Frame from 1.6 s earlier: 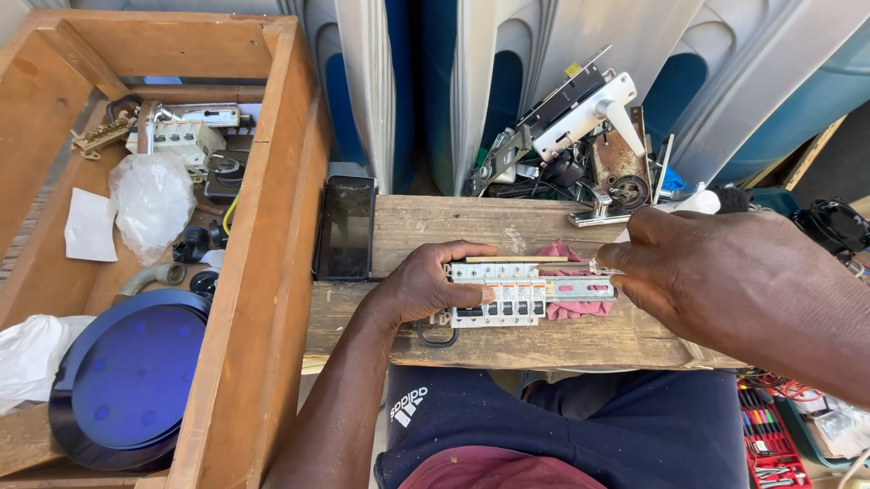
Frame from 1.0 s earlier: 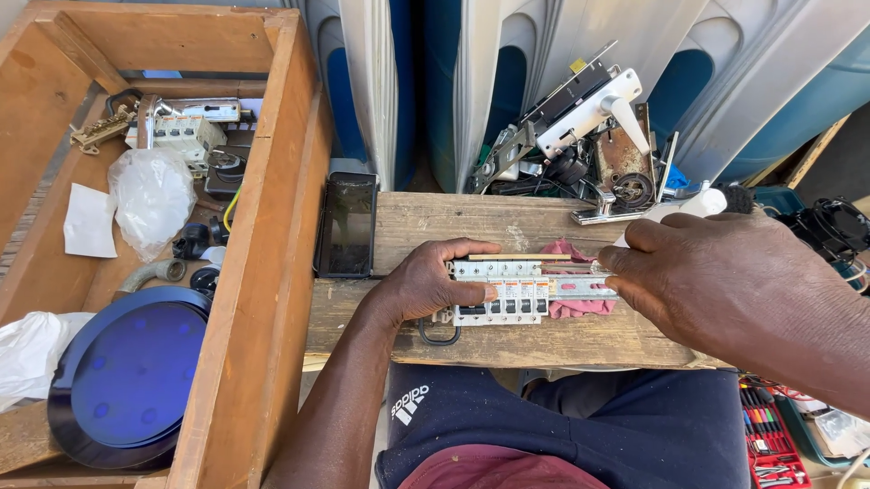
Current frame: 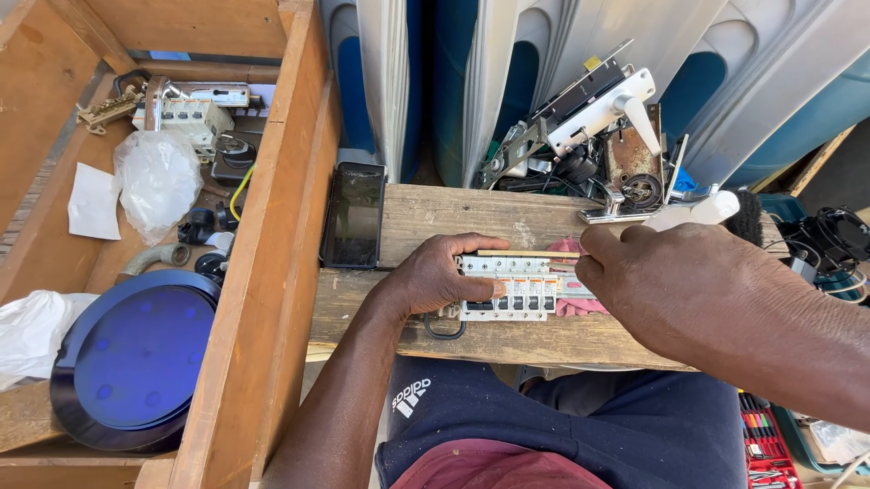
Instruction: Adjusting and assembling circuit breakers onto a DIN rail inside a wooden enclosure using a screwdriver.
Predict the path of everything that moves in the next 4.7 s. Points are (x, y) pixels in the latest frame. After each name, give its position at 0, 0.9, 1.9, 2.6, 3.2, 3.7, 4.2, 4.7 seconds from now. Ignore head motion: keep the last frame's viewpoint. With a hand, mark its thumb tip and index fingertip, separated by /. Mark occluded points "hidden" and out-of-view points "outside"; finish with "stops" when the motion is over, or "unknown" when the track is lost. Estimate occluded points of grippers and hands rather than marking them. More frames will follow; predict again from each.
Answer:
clear-handled tester screwdriver: (576, 265) (589, 266) (587, 264) (562, 263) (566, 264) (564, 264) stops
right hand: (645, 293)/(588, 255) (635, 285)/(597, 253) (617, 303)/(588, 260) (624, 299)/(570, 256) (620, 278)/(598, 254) (618, 274)/(583, 252) (602, 279)/(585, 268) (617, 276)/(588, 246)

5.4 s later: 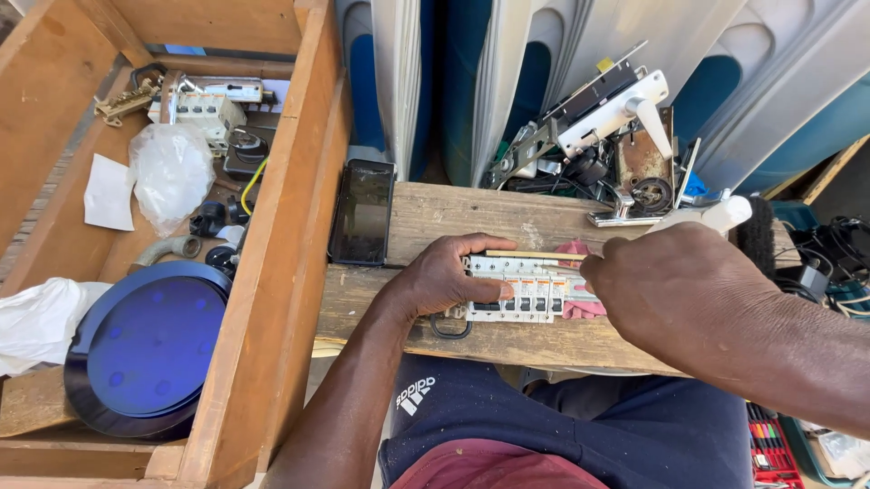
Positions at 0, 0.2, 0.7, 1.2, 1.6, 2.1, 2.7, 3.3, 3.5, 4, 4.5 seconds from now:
clear-handled tester screwdriver: (579, 268) (582, 267) (581, 264) (557, 263) (552, 263) (552, 261) (552, 258) (540, 262) (556, 256) (560, 257) (565, 257)
right hand: (631, 288)/(608, 284) (632, 278)/(616, 279) (652, 295)/(575, 246) (615, 289)/(573, 254) (600, 300)/(586, 290) (600, 289)/(530, 257) (565, 276)/(592, 237) (559, 285)/(548, 247) (569, 278)/(573, 242) (595, 285)/(590, 280) (573, 257)/(633, 282)

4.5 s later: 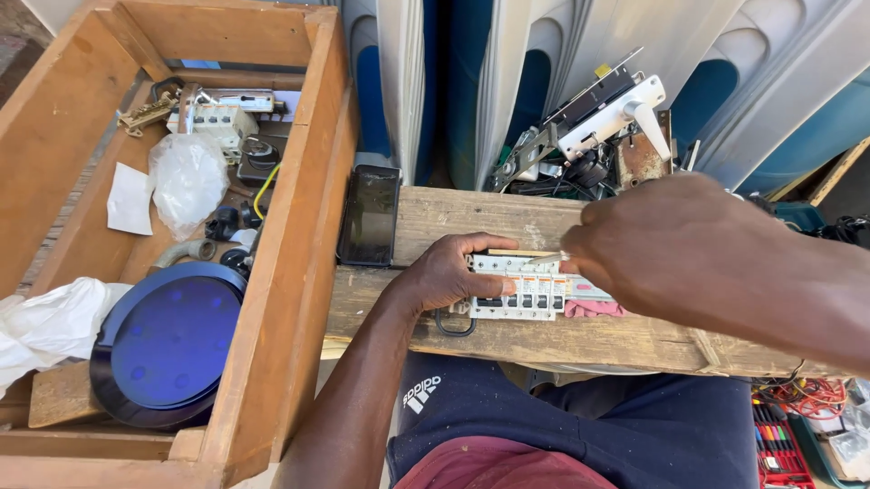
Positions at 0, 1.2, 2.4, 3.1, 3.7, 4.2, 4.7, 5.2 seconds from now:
white circuit breakers on DIN rail: (533, 285) (531, 285) (525, 291) (534, 291) (533, 288) (533, 291) (532, 293) (507, 274)
clear-handled tester screwdriver: (561, 255) (527, 260) hidden hidden hidden hidden hidden hidden
right hand: (569, 255)/(627, 278) (578, 270)/(583, 267) (562, 270)/(527, 255) (523, 288)/(518, 239) (572, 271)/(530, 256) (522, 275)/(540, 243) (518, 288)/(546, 250) (513, 311)/(518, 290)

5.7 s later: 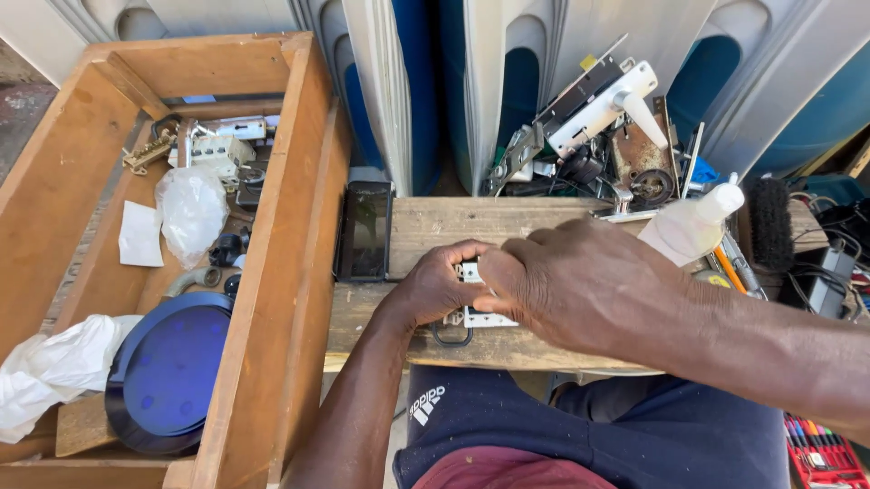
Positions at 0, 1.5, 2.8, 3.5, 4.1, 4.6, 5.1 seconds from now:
white circuit breakers on DIN rail: (503, 297) (539, 284) (529, 286) (524, 292) (526, 291) (532, 287) (540, 301)
clear-handled tester screwdriver: hidden (485, 320) (512, 259) (523, 255) (533, 252) (650, 234) (623, 380)
left hand: (498, 288)/(510, 259) (510, 292)/(517, 252) (509, 296)/(513, 251) (509, 293)/(511, 251) (507, 297)/(510, 252) (496, 282)/(500, 245) (511, 324)/(507, 254)
right hand: (488, 302)/(512, 272) (461, 317)/(454, 330) (551, 275)/(520, 261) (514, 291)/(521, 270) (503, 275)/(560, 245) (648, 192)/(637, 213) (551, 319)/(558, 298)

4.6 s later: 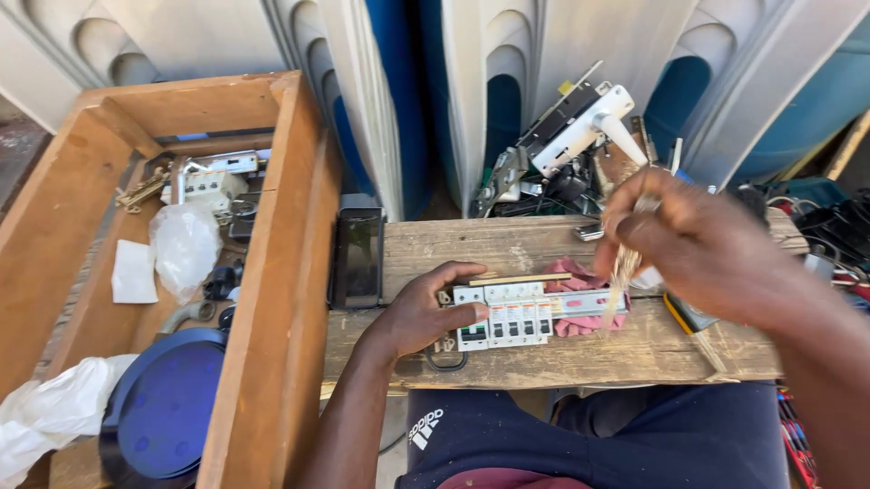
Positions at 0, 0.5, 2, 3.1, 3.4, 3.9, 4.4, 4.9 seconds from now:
white circuit breakers on DIN rail: (521, 312) (530, 326) (551, 360) (552, 358) (551, 361) (543, 347) (540, 335) (503, 324)
clear-handled tester screwdriver: (627, 261) (616, 401) (637, 405) (640, 402) (637, 403) (632, 394) (680, 339) (644, 332)
left hand: (486, 310)/(489, 271) (502, 351)/(495, 281) (517, 413)/(506, 355) (512, 390)/(496, 342) (521, 416)/(478, 319) (516, 398)/(484, 311) (512, 369)/(484, 307) (456, 313)/(448, 306)
right hand: (621, 221)/(613, 241) (541, 343)/(549, 321) (614, 372)/(598, 358) (620, 378)/(605, 364) (615, 379)/(601, 366) (605, 353)/(587, 343) (642, 319)/(635, 313) (609, 325)/(612, 290)

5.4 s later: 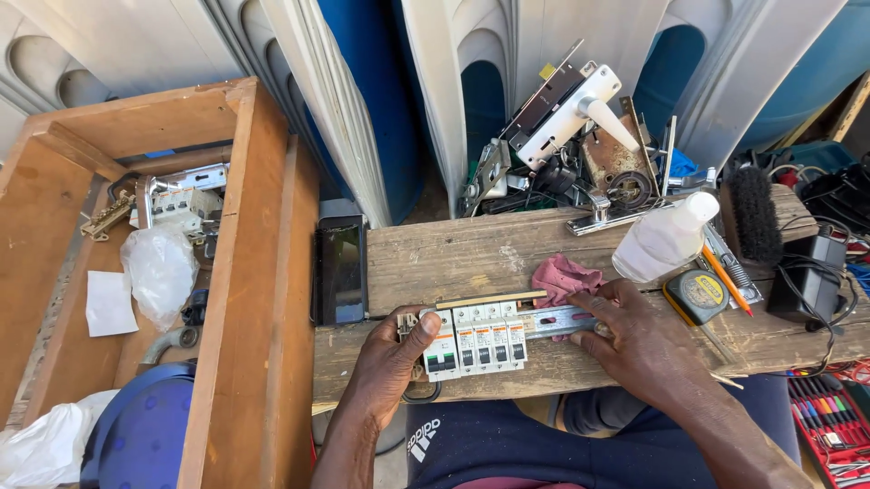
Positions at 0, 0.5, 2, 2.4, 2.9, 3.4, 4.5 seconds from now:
white circuit breakers on DIN rail: (489, 333) (490, 335) (495, 337) (487, 340) (477, 346) stops
clear-handled tester screwdriver: (666, 356) (670, 358) (615, 415) (616, 387) (576, 372) (559, 230) (489, 264)
left hand: (432, 317)/(430, 315) (432, 289)/(431, 314) (526, 381)/(457, 267) (496, 381)/(471, 270) (495, 381)/(458, 275) stops
right hand: (577, 335)/(572, 296) (567, 335)/(557, 300) (540, 396)/(546, 394) (582, 379)/(582, 391) (509, 345)/(501, 338) (536, 237)/(523, 244) (485, 269)/(470, 263)

